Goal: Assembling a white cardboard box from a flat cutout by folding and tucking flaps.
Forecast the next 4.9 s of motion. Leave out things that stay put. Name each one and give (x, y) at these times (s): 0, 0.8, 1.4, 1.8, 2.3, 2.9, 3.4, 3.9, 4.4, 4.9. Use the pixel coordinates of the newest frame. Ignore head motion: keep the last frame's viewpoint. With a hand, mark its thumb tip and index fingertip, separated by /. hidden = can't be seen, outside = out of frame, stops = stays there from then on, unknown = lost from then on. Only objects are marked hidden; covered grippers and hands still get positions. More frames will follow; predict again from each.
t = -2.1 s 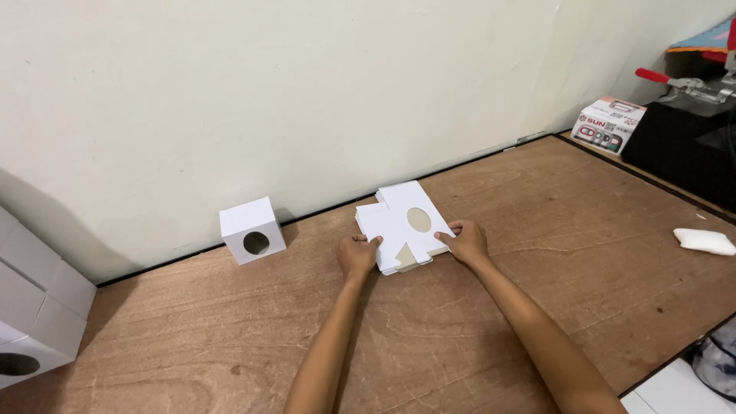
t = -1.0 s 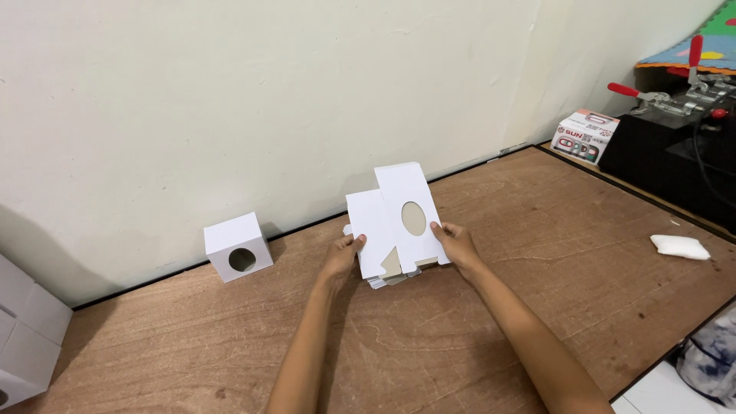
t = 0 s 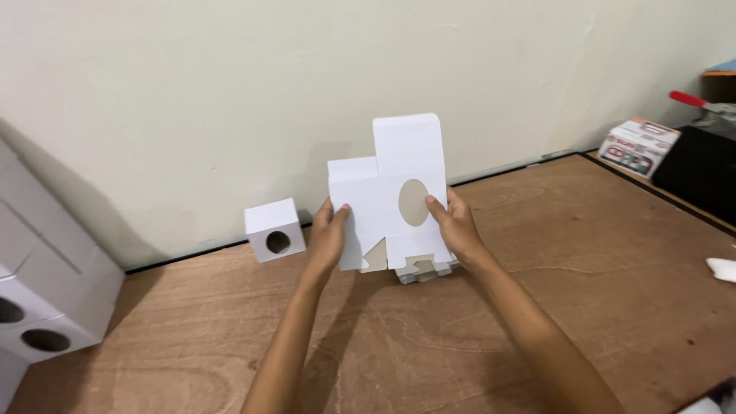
white cardboard box cutout with round window: (390, 201) (298, 181) (310, 190) (295, 214) (309, 203) (297, 215) (311, 221) (302, 206) (314, 190) (307, 173)
left hand: (353, 205)/(339, 190) (261, 229)/(267, 192) (299, 261)/(292, 194) (282, 268)/(248, 192) (236, 240)/(260, 239) (192, 226)/(217, 192) (195, 221)/(233, 227) (189, 221)/(223, 218) (197, 222)/(239, 215) (189, 230)/(231, 221)
right hand: (429, 194)/(422, 186) (279, 238)/(322, 170) (316, 293)/(319, 176) (345, 273)/(324, 200) (318, 221)/(343, 187) (350, 185)/(353, 173) (379, 168)/(364, 178) (390, 164)/(371, 179) (398, 163)/(390, 186) (392, 170)/(383, 193)

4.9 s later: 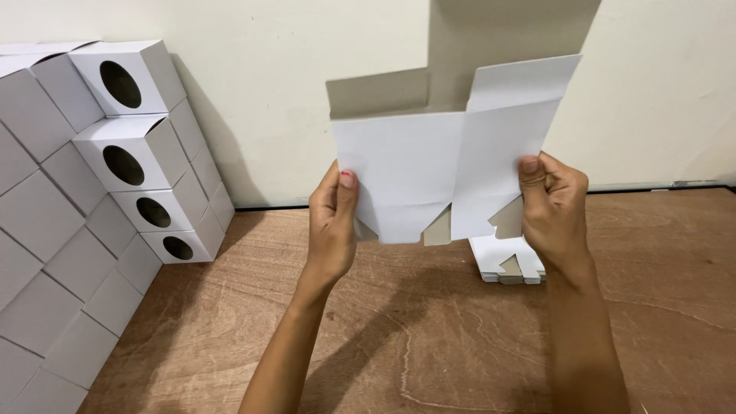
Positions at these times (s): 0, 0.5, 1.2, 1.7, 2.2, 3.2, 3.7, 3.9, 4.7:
white cardboard box cutout with round window: (451, 147) (444, 132) (445, 128) (436, 132) (391, 175) (403, 192) (449, 148) (457, 144) (487, 138)
left hand: (342, 176)/(372, 178) (329, 172)/(358, 175) (332, 167)/(361, 180) (344, 168)/(336, 142) (376, 177)/(355, 153) (363, 164)/(411, 180) (433, 269)/(347, 130) (438, 241)/(374, 132) (408, 234)/(418, 196)
right hand: (539, 162)/(515, 185) (527, 166)/(503, 188) (528, 166)/(508, 198) (519, 166)/(494, 186) (469, 216)/(444, 162) (440, 268)/(438, 177) (457, 211)/(504, 136) (484, 195)/(513, 140) (504, 197)/(492, 191)

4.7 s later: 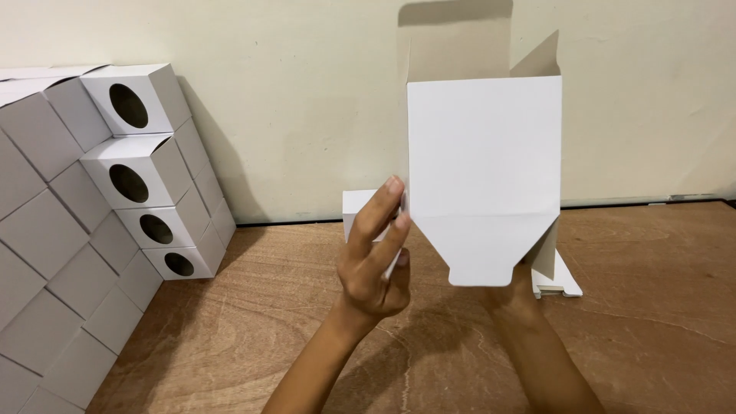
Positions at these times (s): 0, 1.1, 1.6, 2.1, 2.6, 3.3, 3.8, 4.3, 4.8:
white cardboard box cutout with round window: (483, 155) (454, 177) (422, 162) (404, 174) (405, 205) (418, 233) (402, 241) (410, 253) (425, 253)
left hand: (406, 252)/(414, 214) (410, 231)/(358, 174) (372, 210)/(368, 184) (363, 209)/(328, 151) (359, 200)/(368, 159) (420, 253)/(370, 158) (396, 235)/(364, 164) (419, 267)/(396, 195) (400, 313)/(405, 198)
right hand: (501, 213)/(489, 206) (443, 218)/(429, 242) (456, 199)/(447, 229) (434, 243)/(427, 229) (425, 234)/(419, 218) (468, 200)/(471, 206) (431, 282)/(452, 246) (441, 287)/(431, 239) (440, 282)/(435, 250)

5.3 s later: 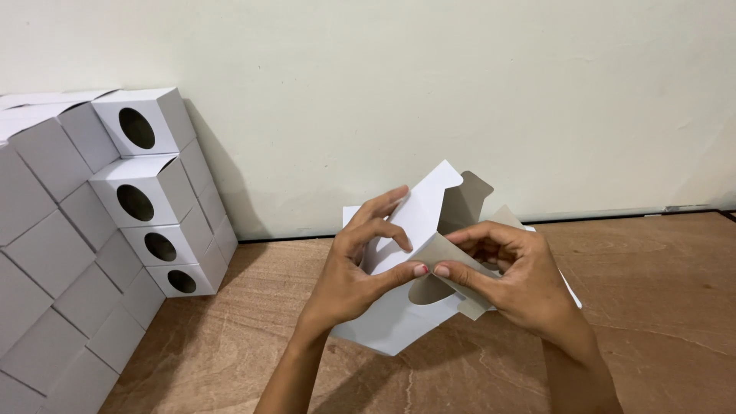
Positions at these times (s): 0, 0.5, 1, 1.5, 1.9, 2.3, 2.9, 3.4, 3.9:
white cardboard box cutout with round window: (431, 253) (431, 252) (438, 247) (437, 246) (435, 245) (424, 237) (422, 226) stops
left hand: (425, 267)/(409, 253) (421, 266)/(412, 261) (429, 272)/(422, 263) (423, 268)/(414, 263) (416, 266)/(406, 264) (404, 260)/(391, 258) (385, 251)/(370, 254) (382, 257)/(367, 254) (382, 258)/(367, 246)
right hand: (438, 272)/(447, 249) (436, 267)/(450, 254) (448, 246)/(448, 249) (451, 245)/(450, 247) (454, 247)/(453, 249) (454, 245)/(449, 245) (461, 234)/(458, 228) (472, 236)/(467, 242) (480, 230)/(476, 238)

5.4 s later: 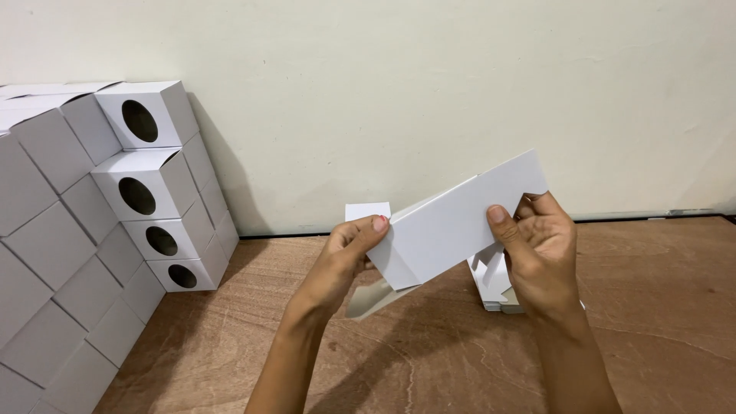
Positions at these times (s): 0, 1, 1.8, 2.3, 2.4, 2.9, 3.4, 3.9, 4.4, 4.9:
white cardboard box cutout with round window: (443, 232) (415, 193) (424, 245) (419, 239) (420, 240) (425, 241) (432, 244) (436, 244) (435, 249) (426, 243)
left hand: (382, 223)/(401, 243) (403, 243)/(390, 211) (429, 239)/(408, 209) (421, 241)/(406, 224) (418, 239)/(407, 227) (417, 238)/(411, 234) (423, 239)/(418, 238) (429, 241)/(424, 240) (467, 266)/(446, 230) (438, 254)/(421, 225)
right hand: (492, 205)/(498, 176) (465, 246)/(473, 220) (445, 238)/(471, 243) (460, 243)/(467, 225) (461, 244)/(471, 231) (461, 239)/(468, 246) (477, 232)/(477, 249) (481, 229)/(480, 244) (480, 224)/(482, 244) (462, 235)/(458, 246)

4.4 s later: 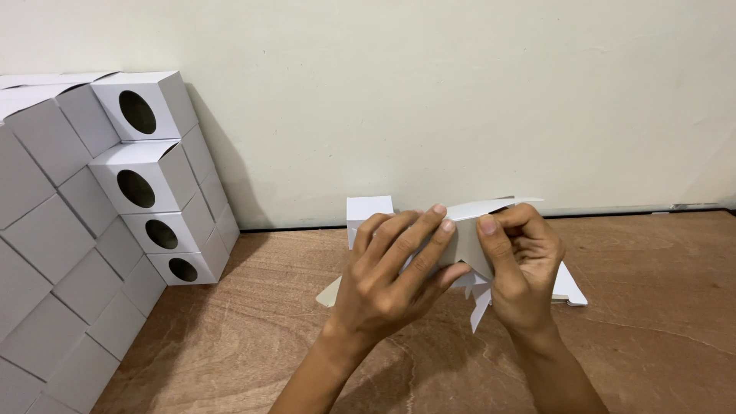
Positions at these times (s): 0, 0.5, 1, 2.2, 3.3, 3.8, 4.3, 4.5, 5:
white cardboard box cutout with round window: (439, 245) (430, 238) (426, 238) (414, 231) (395, 258) (463, 274) (458, 251) (449, 245) (420, 225)
left hand: (473, 262)/(451, 226) (443, 250)/(425, 220) (440, 248)/(417, 218) (419, 241)/(394, 207) (362, 199)/(379, 190) (330, 185)/(342, 176) (479, 305)/(415, 201) (459, 285)/(419, 199) (423, 268)/(414, 185)
right hand: (485, 219)/(488, 240) (467, 230)/(463, 241) (465, 235)/(458, 254) (449, 246)/(450, 267) (473, 254)/(475, 242) (497, 230)/(513, 202) (489, 206)/(511, 197) (481, 211)/(504, 201) (481, 257)/(473, 247)

